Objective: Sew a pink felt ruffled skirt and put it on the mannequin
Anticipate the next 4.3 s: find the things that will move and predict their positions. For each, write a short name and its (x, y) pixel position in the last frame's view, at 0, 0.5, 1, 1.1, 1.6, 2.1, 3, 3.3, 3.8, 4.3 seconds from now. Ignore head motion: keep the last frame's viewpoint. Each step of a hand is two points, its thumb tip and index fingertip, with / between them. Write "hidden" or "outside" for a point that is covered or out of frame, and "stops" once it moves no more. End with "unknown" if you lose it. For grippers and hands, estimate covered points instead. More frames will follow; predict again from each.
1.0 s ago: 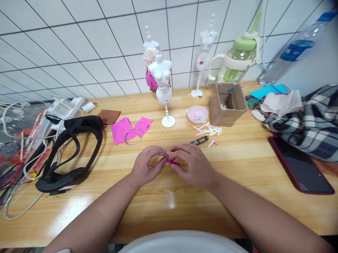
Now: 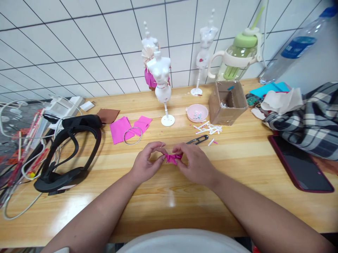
left hand: (164, 157)/(164, 145) (162, 155)/(161, 143) (161, 155)/(159, 143) (162, 155)/(160, 143) (164, 155)/(161, 142) (164, 153)/(160, 141) (164, 150)/(158, 139) (162, 149)/(158, 137) (161, 151)/(158, 137) (162, 152)/(161, 144)
right hand: (177, 160)/(173, 154) (177, 161)/(172, 152) (179, 159)/(170, 155) (179, 158)/(171, 155) (181, 157)/(174, 145) (184, 154)/(180, 140) (183, 153)/(178, 142) (187, 149)/(181, 145) (179, 154)/(176, 154) (180, 150)/(179, 146)

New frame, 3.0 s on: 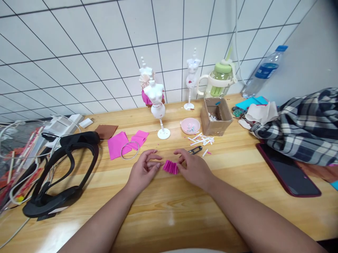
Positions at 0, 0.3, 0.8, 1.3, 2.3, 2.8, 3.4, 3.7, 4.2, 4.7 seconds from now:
left hand: (161, 164)/(155, 152) (159, 162)/(155, 151) (159, 164)/(155, 150) (159, 165)/(158, 157) (166, 174)/(171, 172) (166, 170)/(170, 162) (166, 169)/(166, 168) (166, 170)/(166, 169) (167, 169)/(167, 168) (166, 167)/(168, 161)
right hand: (180, 165)/(175, 155) (183, 161)/(177, 157) (176, 167)/(173, 167) (176, 163)/(176, 158) (172, 171)/(170, 174) (174, 167)/(172, 165) (173, 170)/(172, 170) (172, 169)/(172, 171) (173, 169)/(172, 170) (176, 170)/(173, 170)

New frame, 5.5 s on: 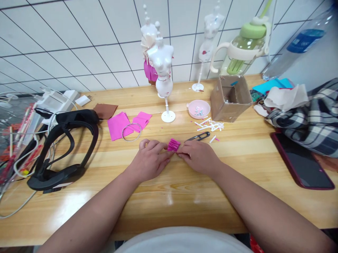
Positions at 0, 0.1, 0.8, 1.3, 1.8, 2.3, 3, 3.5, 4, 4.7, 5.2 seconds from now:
thin white tape roll: (132, 132) (132, 132) (132, 132) (131, 132) (165, 140) (165, 148) (164, 151) (165, 149) (165, 153) (143, 132) (142, 134)
left hand: (169, 159)/(174, 153) (169, 159)/(174, 153) (166, 153)/(169, 155) (129, 142)/(130, 134) (164, 153)/(167, 153) (169, 160)/(177, 153) (167, 159)/(175, 154) (168, 160)/(174, 156) (166, 159)/(169, 160) (150, 137)/(148, 131) (172, 159)/(173, 160)
right hand: (181, 153)/(177, 154) (181, 152)/(178, 152) (182, 150)/(179, 147) (182, 152)/(175, 146) (178, 152)/(177, 140) (175, 156)/(173, 148) (174, 157)/(172, 146) (174, 156)/(176, 150) (173, 158)/(173, 159) (179, 148)/(180, 151) (175, 156)/(175, 158)

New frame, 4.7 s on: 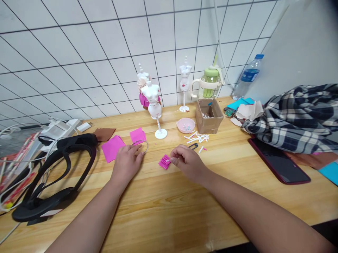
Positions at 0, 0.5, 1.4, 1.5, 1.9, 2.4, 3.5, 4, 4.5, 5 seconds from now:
left hand: (145, 153)/(144, 148) (166, 170)/(167, 171) (164, 167)/(171, 165) (164, 167)/(171, 165) (165, 169)/(168, 168) (159, 167)/(162, 169) (162, 170)/(167, 171) (163, 169)/(166, 172) (161, 168)/(162, 171) (160, 166)/(164, 168)
right hand: (171, 158)/(172, 161) (168, 167)/(168, 169) (170, 164)/(167, 164) (170, 163)/(167, 164) (168, 167)/(165, 168) (164, 170)/(158, 169) (167, 170)/(167, 171) (165, 169)/(164, 169) (166, 167)/(166, 169) (166, 169)/(161, 167)

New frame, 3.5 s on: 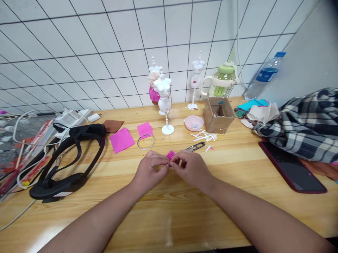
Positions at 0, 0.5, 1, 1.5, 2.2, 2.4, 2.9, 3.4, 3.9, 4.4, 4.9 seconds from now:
left hand: (168, 164)/(173, 166) (170, 164)/(172, 166) (167, 162)/(168, 166) (167, 161)/(170, 163) (164, 157)/(166, 160) (164, 157)/(166, 159) (161, 158)/(162, 161) (166, 159)/(169, 161) (168, 161)/(172, 163) (171, 162)/(174, 160) (165, 153)/(166, 148)
right hand: (173, 164)/(173, 166) (172, 163)/(171, 164) (173, 161)/(172, 164) (172, 164)/(167, 161) (195, 138)/(196, 139) (207, 132)/(208, 131) (211, 130)/(208, 127) (171, 158)/(169, 156) (175, 156)/(172, 153) (176, 158)/(175, 159) (180, 156)/(176, 134)

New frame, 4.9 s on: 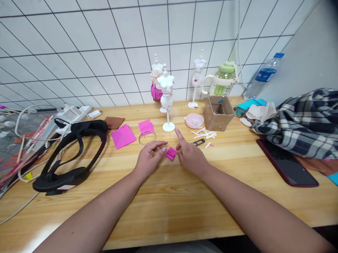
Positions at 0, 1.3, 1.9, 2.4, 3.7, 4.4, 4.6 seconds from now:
pleated pink felt piece: (171, 153) (170, 157) (170, 158) (168, 158) (169, 158) (168, 158) (166, 159)
left hand: (166, 148)/(167, 144) (165, 147)/(170, 156) (171, 152)/(169, 154) (170, 152)/(168, 152) (171, 153)/(163, 147) (169, 153)/(166, 144) (168, 153)/(168, 145)
right hand: (181, 152)/(177, 130) (177, 152)/(168, 139) (175, 152)/(174, 151) (174, 154)/(172, 154) (172, 153)/(172, 152) (177, 149)/(172, 140) (176, 157)/(165, 156)

